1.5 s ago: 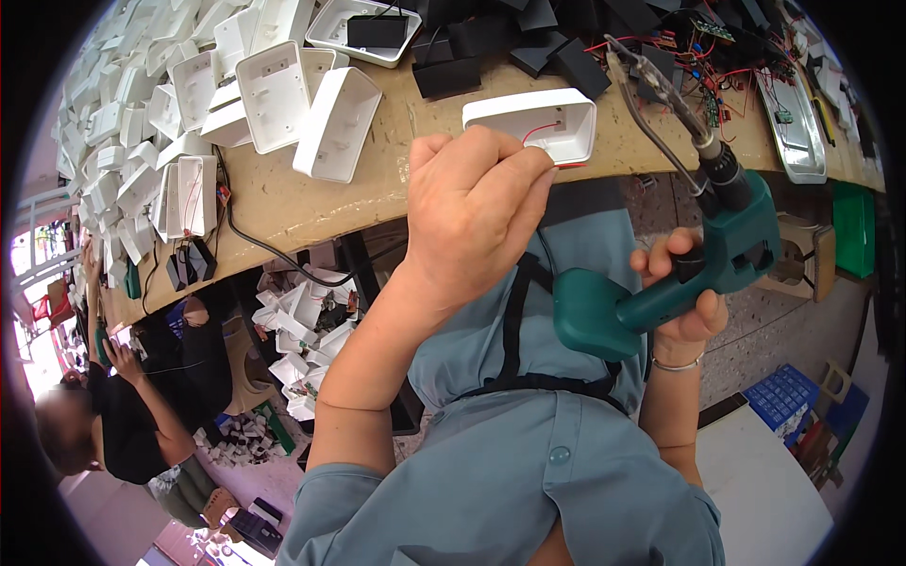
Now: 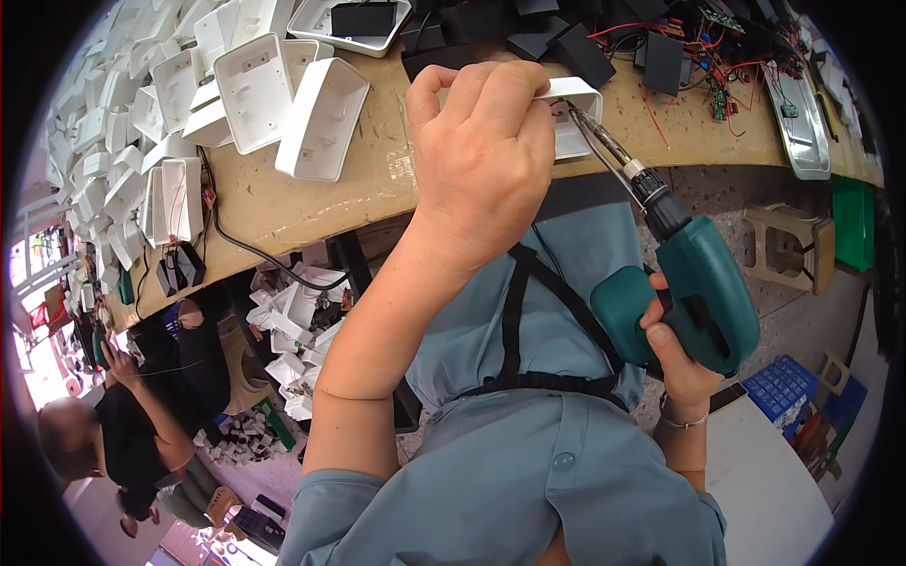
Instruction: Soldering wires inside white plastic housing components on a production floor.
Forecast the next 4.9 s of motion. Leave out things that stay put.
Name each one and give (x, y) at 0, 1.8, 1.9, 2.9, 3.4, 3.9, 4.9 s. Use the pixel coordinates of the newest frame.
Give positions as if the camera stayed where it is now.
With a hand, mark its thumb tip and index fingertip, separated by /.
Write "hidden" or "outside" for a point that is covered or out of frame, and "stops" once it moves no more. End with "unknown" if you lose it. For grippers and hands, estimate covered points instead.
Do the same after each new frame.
green soldering gun: (701, 290) (702, 287) (702, 287) (698, 281) (698, 285) (698, 285) (749, 318)
right hand: (647, 329)/(670, 265) (645, 328)/(675, 274) (647, 329)/(675, 270) (644, 319)/(674, 271) (641, 324)/(665, 288) (641, 323)/(660, 288) (698, 347)/(729, 276)

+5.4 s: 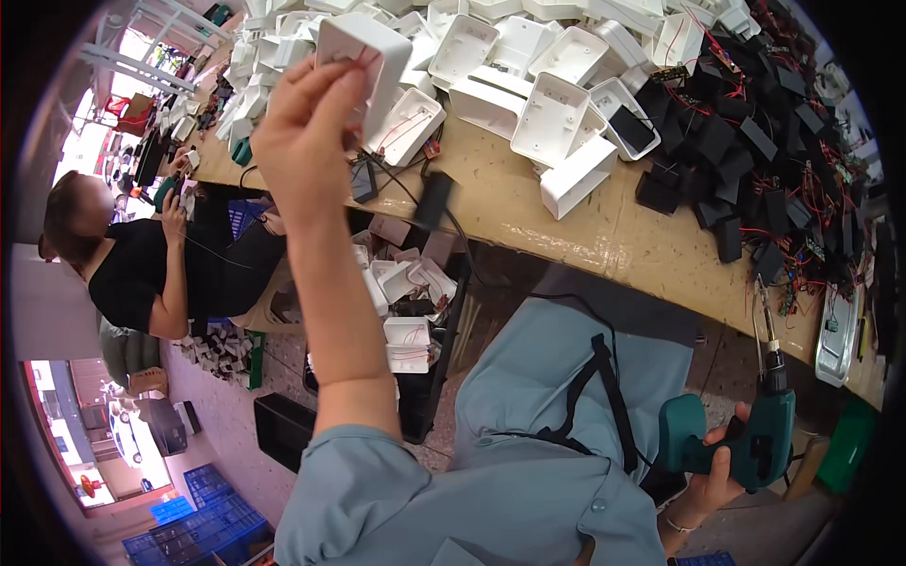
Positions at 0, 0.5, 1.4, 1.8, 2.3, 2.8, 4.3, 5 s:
green soldering gun: (760, 436) (759, 439) (761, 434) (757, 436) (756, 432) (762, 427) (760, 300) (768, 360)
white plastic housing: (362, 71) (298, 58) hidden hidden hidden hidden hidden hidden
white plastic housing: (578, 175) (578, 175) (686, 246) (687, 258) stops
black battery pack with wired circuit board: (433, 200) (385, 150) stops
black battery pack with wired circuit board: (631, 129) (631, 129) (631, 129) (631, 129) (631, 129) (631, 129) hidden (617, 372)
left hand: (355, 79)/(354, 67) (379, 40)/(367, 40) (664, 237)/(652, 205) (676, 264)/(666, 197) (693, 52)/(672, 26) (657, 61)/(648, 61) (670, 290)/(676, 282) (687, 347)/(681, 347)
right hand: (724, 450)/(759, 412) (724, 448)/(762, 409) (728, 441)/(764, 405) (724, 443)/(760, 409) (723, 439)/(758, 404) (732, 432)/(764, 401) (738, 330)/(744, 271) (709, 373)/(758, 326)

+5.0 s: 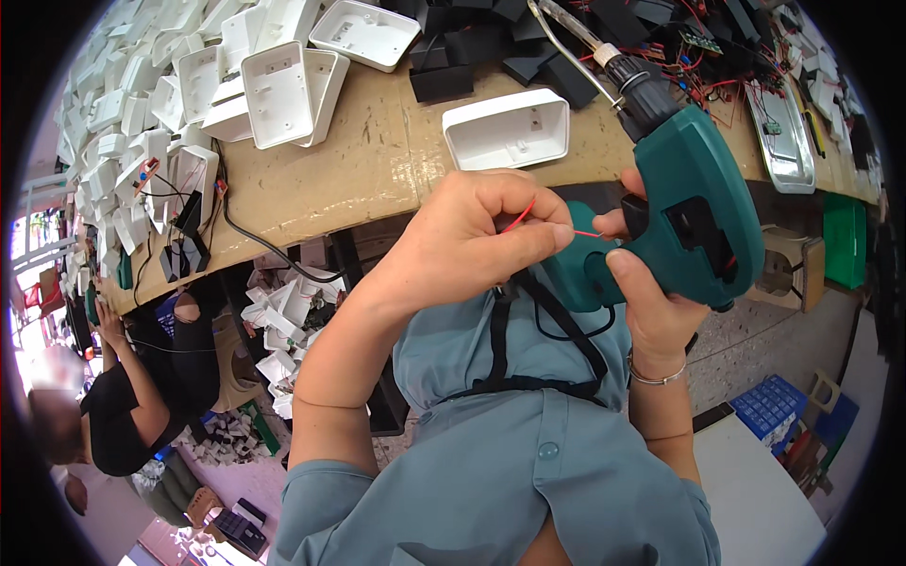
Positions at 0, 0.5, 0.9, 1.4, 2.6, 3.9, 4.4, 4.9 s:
green soldering gun: (694, 205) (702, 234) (716, 242) (716, 341) (674, 278) stops
black battery pack with wired circuit board: (504, 297) (512, 316) hidden hidden hidden hidden hidden hidden
left hand: (562, 238)/(556, 240) (577, 264)/(568, 266) (567, 244)/(569, 232) (500, 165)/(501, 156) (515, 135)/(511, 127) stops
right hand: (613, 255)/(659, 166) (609, 262)/(641, 201) (627, 256)/(664, 208) (655, 370)/(686, 302) (625, 322)/(639, 271) (621, 320)/(639, 283) stops

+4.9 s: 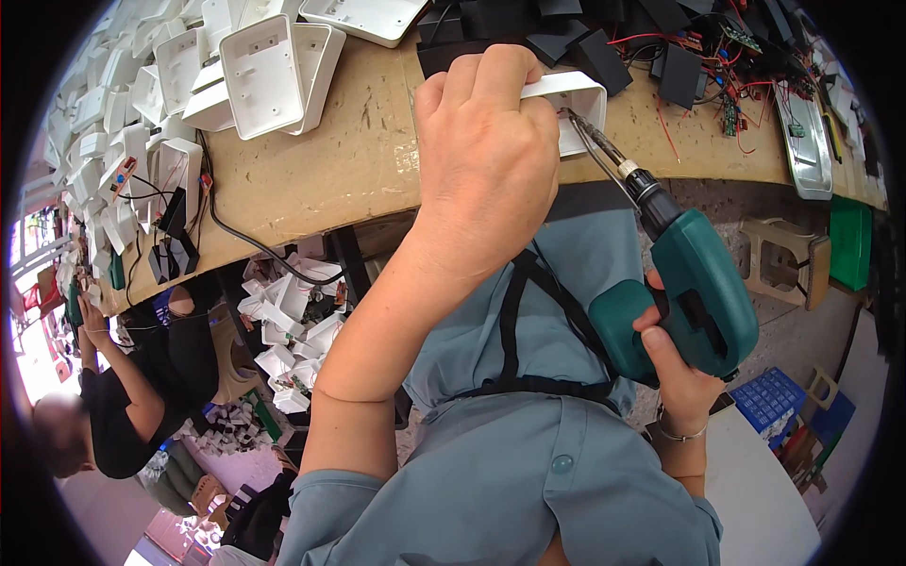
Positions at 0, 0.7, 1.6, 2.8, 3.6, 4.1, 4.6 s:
green soldering gun: (701, 286) (707, 300) (752, 272) (756, 270) (726, 303) (722, 287) (720, 277)
left hand: (537, 122)/(534, 116) (536, 121)/(533, 115) (555, 149)/(561, 113) (544, 166)/(559, 139) (527, 119)/(532, 109) (530, 110)/(528, 122) (533, 112)/(531, 124)
right hand: (645, 329)/(662, 293) (652, 344)/(679, 279) (706, 329)/(716, 238) (710, 320)/(726, 230) (671, 343)/(696, 270) (665, 326)/(693, 255) (664, 317)/(689, 248)

